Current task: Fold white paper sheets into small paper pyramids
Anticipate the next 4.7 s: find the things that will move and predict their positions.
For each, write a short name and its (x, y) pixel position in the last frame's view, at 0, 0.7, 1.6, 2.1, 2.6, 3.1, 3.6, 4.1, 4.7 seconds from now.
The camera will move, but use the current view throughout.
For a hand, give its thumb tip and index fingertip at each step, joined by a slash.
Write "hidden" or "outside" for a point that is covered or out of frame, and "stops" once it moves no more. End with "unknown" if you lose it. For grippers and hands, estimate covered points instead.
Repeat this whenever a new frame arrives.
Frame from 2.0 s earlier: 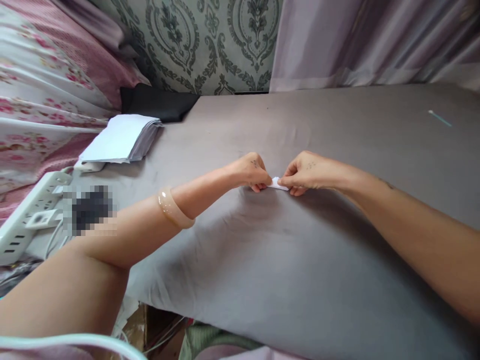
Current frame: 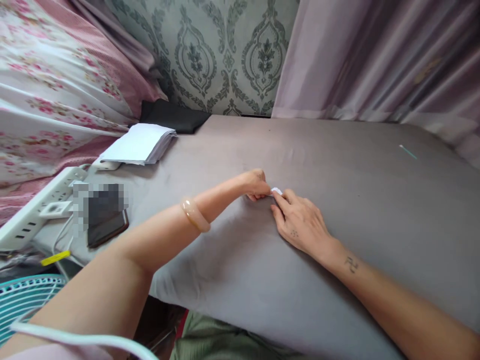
small folded white paper pyramid: (276, 191) (275, 191) (285, 192) (286, 192) (281, 196) (278, 198) (281, 200) stops
left hand: (271, 195)/(267, 196) (273, 192)/(264, 195) (283, 198)/(282, 187) (286, 196)/(282, 194) (277, 202)/(278, 194) (277, 202)/(280, 195) (282, 196)/(283, 199) (269, 192)/(271, 191) (263, 192)/(276, 196)
right hand: (276, 206)/(273, 190) (279, 205)/(274, 192) (285, 200)/(284, 189) (288, 195)/(284, 197) (285, 202)/(283, 193) (287, 199)/(282, 197) (285, 200)/(279, 200) (291, 202)/(288, 202) (304, 203)/(288, 199)

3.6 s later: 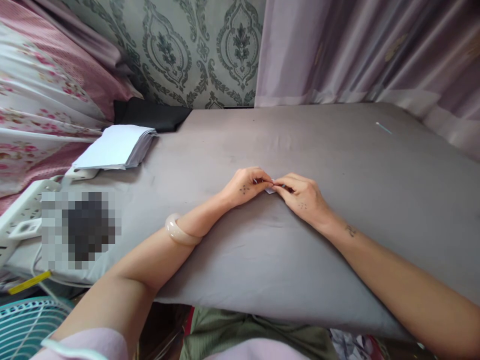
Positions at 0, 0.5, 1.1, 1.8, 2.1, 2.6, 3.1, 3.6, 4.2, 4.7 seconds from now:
small folded white paper pyramid: (271, 187) (270, 186) (272, 185) (272, 185) (271, 187) (267, 174) (265, 170) (267, 173) stops
left hand: (271, 183)/(273, 186) (258, 181)/(261, 180) (253, 181)/(266, 184) (264, 179)/(261, 187) (259, 185)/(265, 184) (258, 174)/(270, 165) (260, 162)/(261, 154) (266, 165)/(265, 163) (262, 164)/(264, 167) (260, 164)/(261, 170)
right hand: (274, 186)/(270, 187) (281, 188)/(278, 189) (293, 187)/(278, 186) (288, 192)/(277, 191) (283, 195)/(275, 195) (276, 192)/(268, 185) (273, 192)/(263, 183) (271, 192)/(267, 191) stops

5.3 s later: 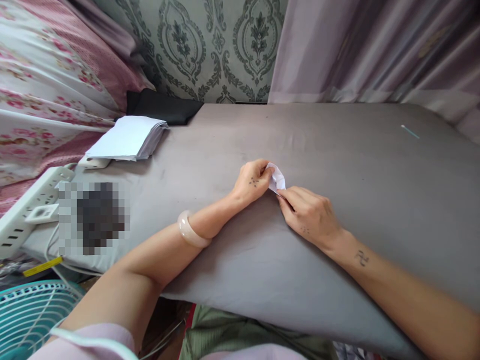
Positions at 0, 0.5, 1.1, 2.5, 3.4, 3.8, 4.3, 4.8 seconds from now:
small folded white paper pyramid: (277, 179) (277, 179) (285, 189) (288, 186) (275, 181) (283, 176) (355, 131) (357, 132)
left hand: (271, 169)/(274, 176) (278, 168)/(279, 172) (284, 181)/(288, 174) (284, 181)/(289, 169) (278, 170)/(274, 175) (278, 162)/(274, 173) (274, 166)/(272, 172) (270, 167)/(272, 173)
right hand: (284, 197)/(279, 199) (283, 196)/(279, 197) (289, 184)/(285, 183) (292, 178)/(285, 177) (279, 196)/(278, 198) (295, 190)/(290, 192) (361, 140)/(353, 140) (369, 146)/(366, 138)

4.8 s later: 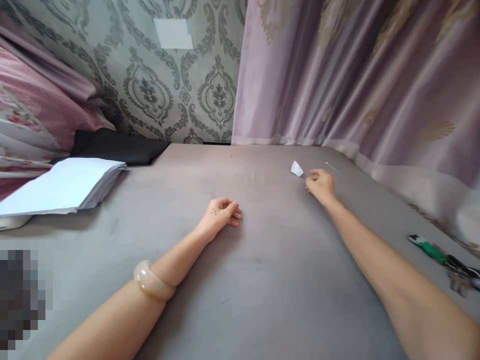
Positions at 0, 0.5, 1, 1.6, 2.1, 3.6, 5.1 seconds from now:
white paper sheet: hidden hidden hidden hidden hidden (78, 174) (231, 219)
left hand: (237, 204)/(239, 209) (236, 206)/(239, 211) (241, 207)/(239, 211) (242, 206)/(239, 211) (241, 208)/(242, 212) (93, 183)/(73, 171) unknown
right hand: (308, 180)/(305, 173) (265, 212)/(258, 209) (301, 177)/(299, 172) (306, 175)/(304, 171) (274, 206)/(269, 202) (251, 223)/(249, 218) (260, 227)/(248, 217)

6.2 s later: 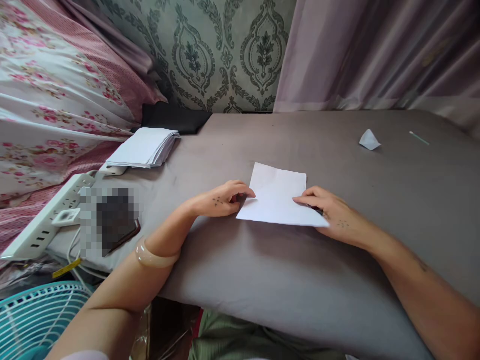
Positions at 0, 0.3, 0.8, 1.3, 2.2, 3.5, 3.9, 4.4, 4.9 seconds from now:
white paper sheet: (279, 196) (284, 184) (280, 186) (280, 187) (302, 176) (290, 190) (289, 203) (286, 204) (290, 195)
left hand: (240, 206)/(258, 201) (255, 193)/(249, 201) (257, 188)/(249, 195) (254, 193)/(271, 186) (291, 169)/(293, 177) (268, 181)/(261, 182) (273, 194)/(271, 195) (290, 217)/(303, 207) (294, 208)/(304, 196)
right hand: (301, 214)/(290, 206) (302, 196)/(308, 212) (302, 195)/(311, 207) (302, 200)/(297, 197) (360, 165)/(327, 171) (320, 186)/(321, 178) (312, 194)/(312, 186) (312, 192)/(311, 188) (317, 183)/(315, 179)

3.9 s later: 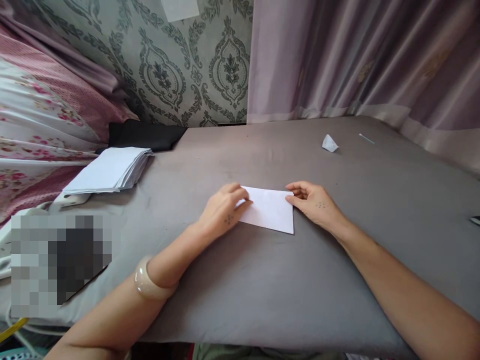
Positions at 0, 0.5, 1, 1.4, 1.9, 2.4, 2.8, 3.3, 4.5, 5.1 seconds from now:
white paper sheet: (266, 209) (264, 210) (268, 200) (270, 197) (271, 196) (272, 187) stops
left hand: (250, 202)/(248, 204) (267, 223)/(279, 211) (271, 213)/(280, 200) (275, 209)/(282, 196) (276, 210)/(283, 195) (280, 199)/(282, 185) (276, 194)/(282, 186) (277, 189)/(286, 184) stops
right hand: (286, 198)/(285, 190) (286, 196)/(285, 192) (289, 186)/(287, 183) (293, 183)/(291, 180) (292, 184)/(289, 180) (288, 174)/(286, 171) (287, 175)/(287, 172) (291, 175)/(291, 170) (288, 216)/(284, 199) (289, 216)/(294, 199)

